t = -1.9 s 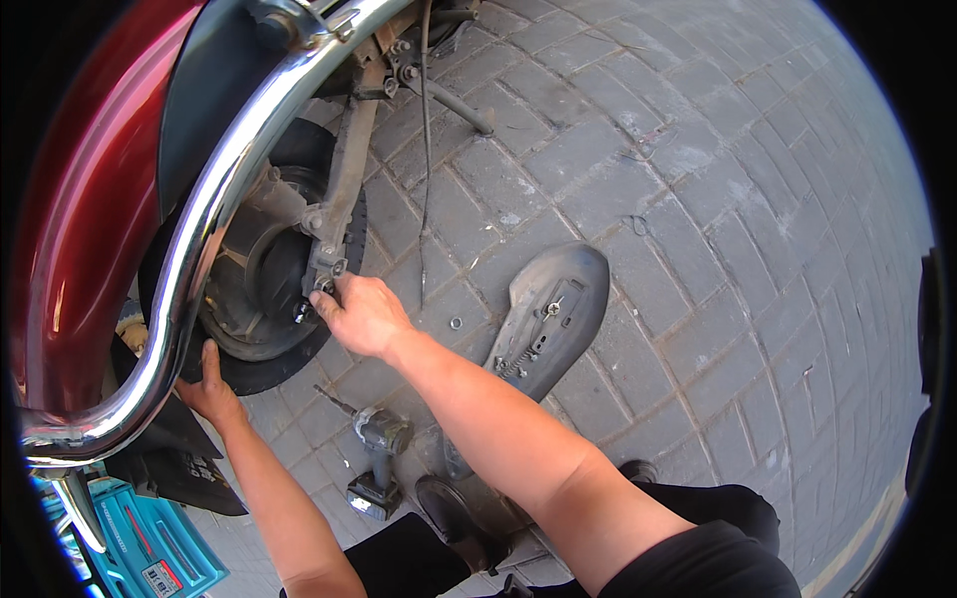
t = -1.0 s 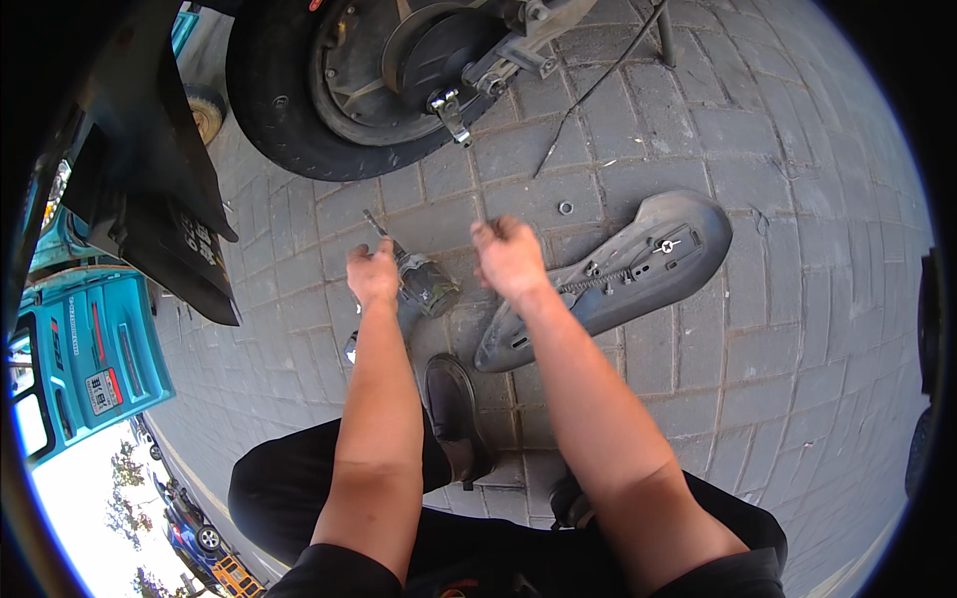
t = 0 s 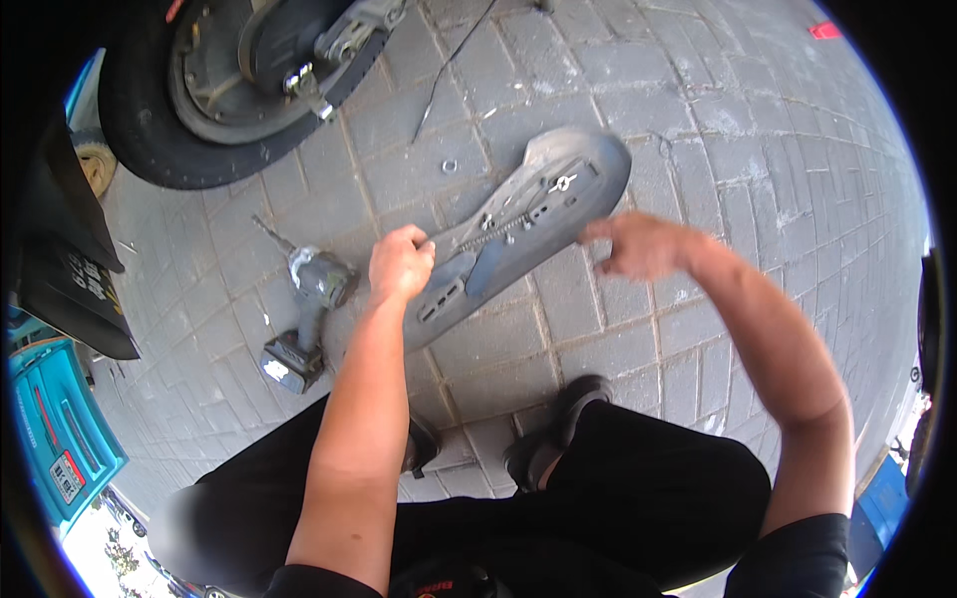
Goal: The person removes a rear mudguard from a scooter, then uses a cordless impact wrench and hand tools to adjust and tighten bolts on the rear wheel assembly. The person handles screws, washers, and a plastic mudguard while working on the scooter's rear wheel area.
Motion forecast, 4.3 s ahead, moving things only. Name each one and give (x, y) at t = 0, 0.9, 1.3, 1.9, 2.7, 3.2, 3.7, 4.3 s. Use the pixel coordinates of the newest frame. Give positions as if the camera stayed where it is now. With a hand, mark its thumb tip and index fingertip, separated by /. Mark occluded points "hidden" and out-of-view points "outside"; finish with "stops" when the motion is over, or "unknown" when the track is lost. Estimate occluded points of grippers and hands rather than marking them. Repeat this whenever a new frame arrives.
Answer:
gray plastic mudguard: (511, 229) (589, 171) stops
left hand: (433, 247)/(424, 242) (325, 113)/(315, 127) (357, 35)/(361, 37) (350, 18)/(363, 7) (336, 176)/(339, 178) (320, 171)/(323, 169) (504, 123)/(505, 129) (543, 60)/(534, 59)
right hand: (599, 267)/(575, 232) (586, 188)/(579, 187) (596, 194)/(588, 198) (592, 211)/(587, 217) (603, 228)/(601, 234) (553, 189)/(551, 185) (619, 171)/(610, 161) (440, 159)/(441, 114)

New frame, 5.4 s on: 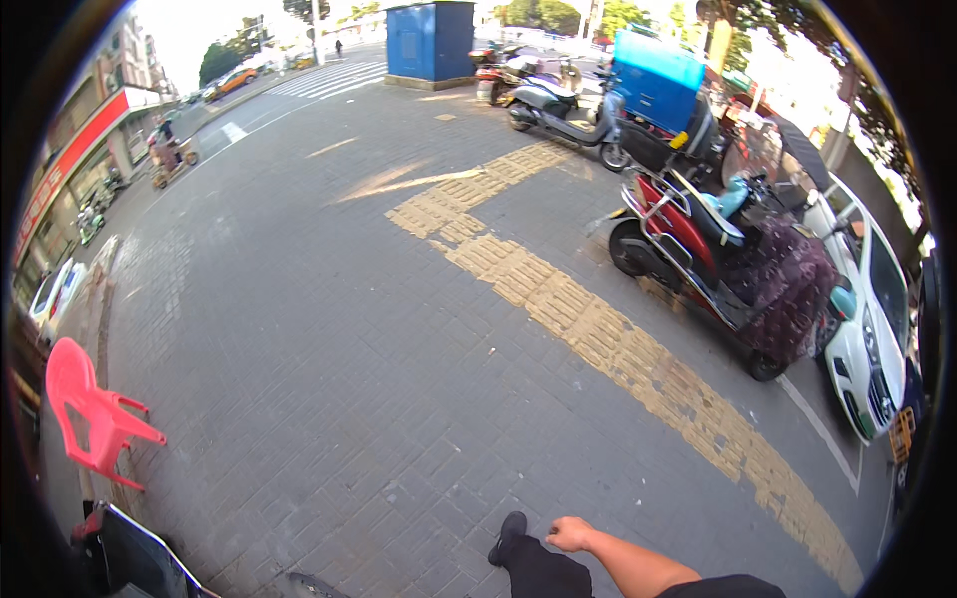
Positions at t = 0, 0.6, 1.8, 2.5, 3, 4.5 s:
deep chrome socket: hidden hidden (656, 131) hidden hidden outside
left hand: (322, 596)/outside (418, 440)/(416, 449) (573, 129)/(571, 132) (656, 159)/(660, 159) (681, 135)/(682, 138) outside
right hand: (545, 539)/(552, 532) (589, 351)/(590, 350) (654, 163)/(655, 166) (645, 187)/(646, 194) (619, 196)/(617, 205) outside

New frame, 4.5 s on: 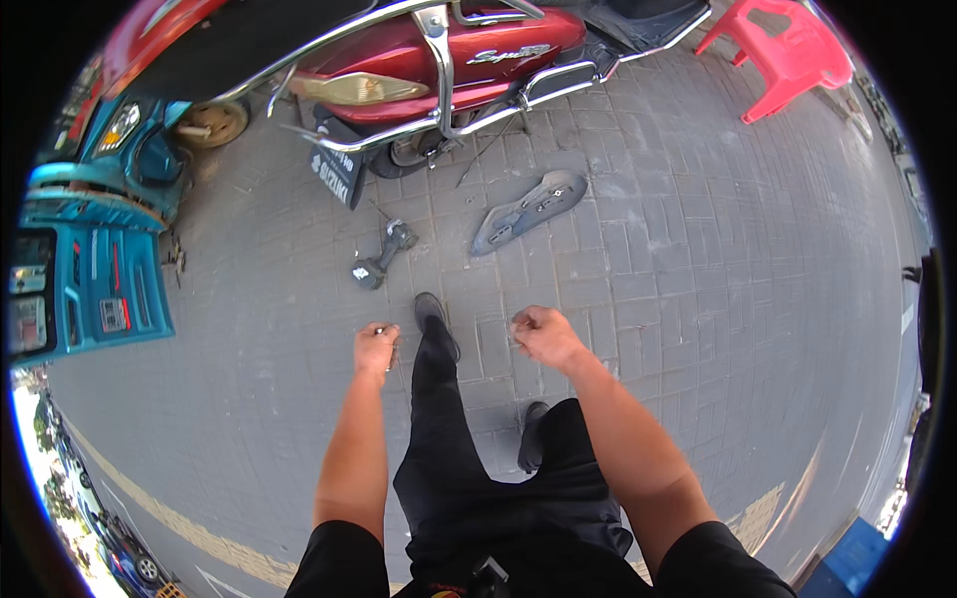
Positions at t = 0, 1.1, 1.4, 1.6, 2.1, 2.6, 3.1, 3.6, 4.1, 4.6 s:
cordless impact wrench: (384, 254) (447, 257) (459, 256) (465, 244) (481, 219) (492, 214) (496, 177) (490, 169) (490, 167) (493, 185)
long thin socket bit: (380, 214) (424, 219) (415, 233) (440, 224) stops
deep chrome socket: (380, 330) (408, 261) (413, 250) (424, 234) (457, 184) (478, 182) (479, 142) (468, 138) (468, 138) (469, 167)
left hand: (396, 331)/(395, 334) (422, 239)/(420, 249) (409, 238)/(409, 241) (401, 233)/(401, 235) (455, 168)/(453, 166) (473, 168)/(471, 168) (453, 139)/(455, 133) (443, 128)/(451, 124) (445, 127)/(453, 124) (455, 157)/(461, 156)
right hand: (519, 335)/(521, 335) (436, 268)/(437, 265) (446, 269)/(448, 266) (452, 253)/(455, 249) (465, 225)/(468, 223) (474, 219)/(478, 216) (478, 177)/(479, 176) (470, 175)/(474, 174) (467, 175)/(471, 173) (469, 203)/(471, 200)

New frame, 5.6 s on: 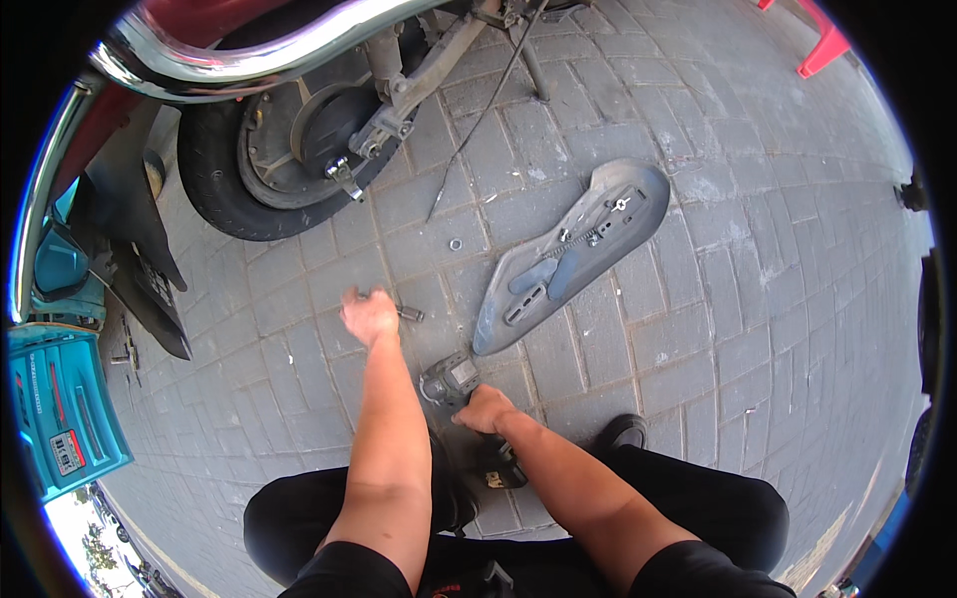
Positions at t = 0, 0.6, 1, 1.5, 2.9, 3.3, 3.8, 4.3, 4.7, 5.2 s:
left hand: (374, 284)/(351, 285) (353, 177)/(344, 176) (353, 183)/(349, 187) (355, 169)/(359, 174) (416, 245)/(396, 242) (546, 520)/(550, 482) outside/(796, 597) outside/(817, 590) unknown
right hand: (457, 418)/(471, 417) (473, 410)/(485, 400) (542, 301)/(536, 311) (540, 299)/(536, 305) (508, 272)/(503, 285) outside outside outside outside outside

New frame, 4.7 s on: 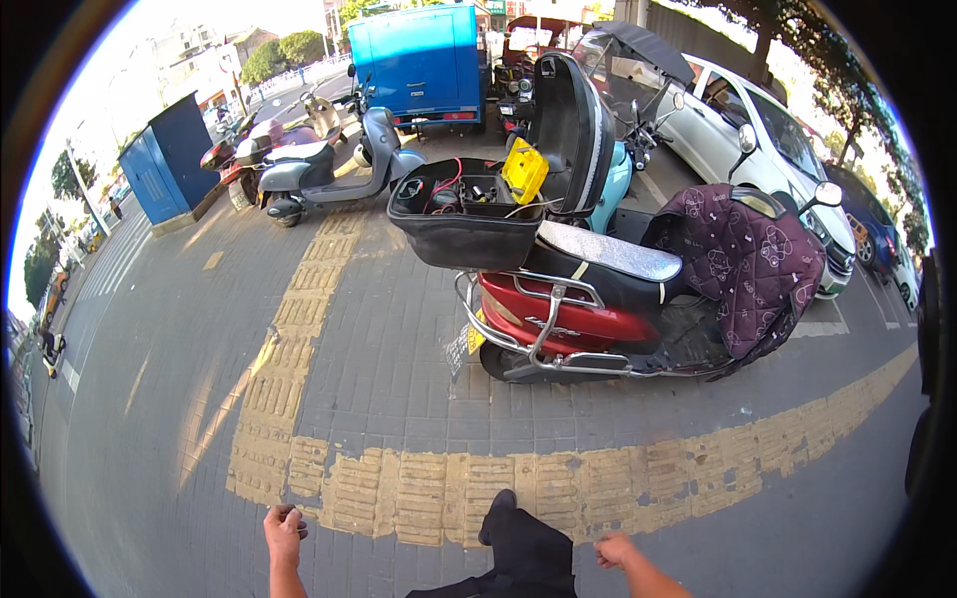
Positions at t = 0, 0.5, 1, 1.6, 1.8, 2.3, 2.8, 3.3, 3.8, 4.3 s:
small black bolt: (284, 513) (334, 305) hidden hidden hidden hidden hidden hidden hidden hidden
left hand: (297, 514)/(297, 510) (342, 307)/(343, 306) (389, 200)/(391, 197) (392, 200)/(393, 198) (416, 183)/(411, 181) (605, 286)/(597, 280) (772, 501)/(772, 498) unknown
right hand: (594, 547)/(597, 551) (605, 474)/(605, 477) (521, 492)/(519, 500) (480, 515)/(477, 522) (486, 496)/(482, 503) outside outside outside unknown

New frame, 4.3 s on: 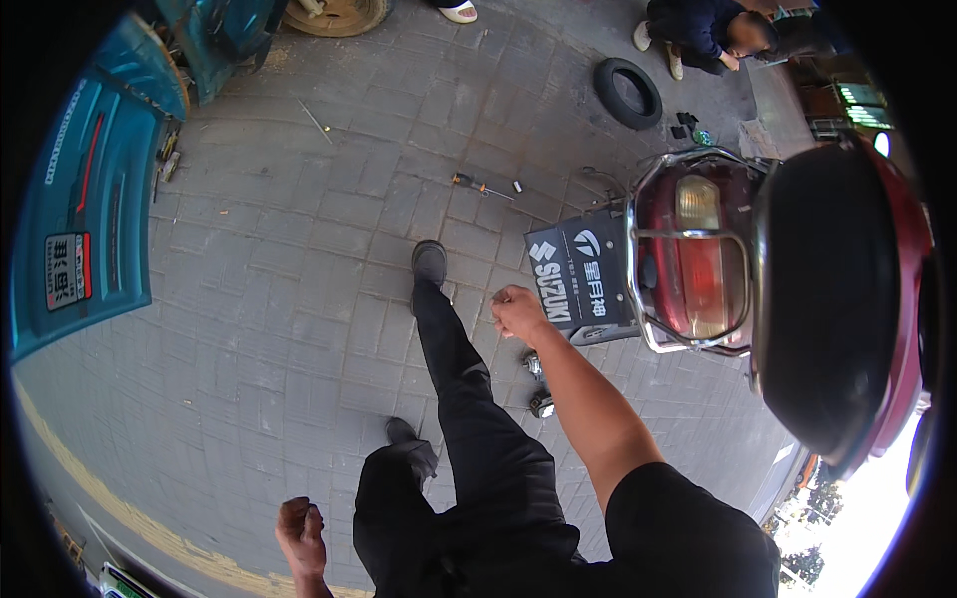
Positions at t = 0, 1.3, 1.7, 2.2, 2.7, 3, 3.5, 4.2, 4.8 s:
cordless impact wrench: (537, 384) (537, 384) (537, 384) (537, 384) (537, 384) (537, 384) (529, 375) (592, 360) (597, 353)
short steel socket: (517, 185) (461, 175) (392, 319) (472, 431) (586, 403) (623, 392) (589, 319) (589, 326) (624, 333)
small black bolt: (301, 505) (335, 352) hidden hidden hidden hidden hidden hidden hidden
left hand: (313, 513)/(309, 504) (337, 355)/(335, 348) (365, 345)/(367, 338) (461, 401)/(457, 411) (630, 413)/(621, 412) (604, 364)/(596, 368) (586, 302)/(584, 305) (595, 306)/(591, 306) (629, 327)/(620, 310)
right hand: (489, 304)/(493, 306) (454, 196)/(462, 192) (385, 336)/(390, 330) (491, 433)/(491, 427) (602, 439)/(601, 439) (564, 413)/(566, 408) (526, 380)/(527, 371) (586, 358)/(591, 351) (597, 348)/(597, 343)

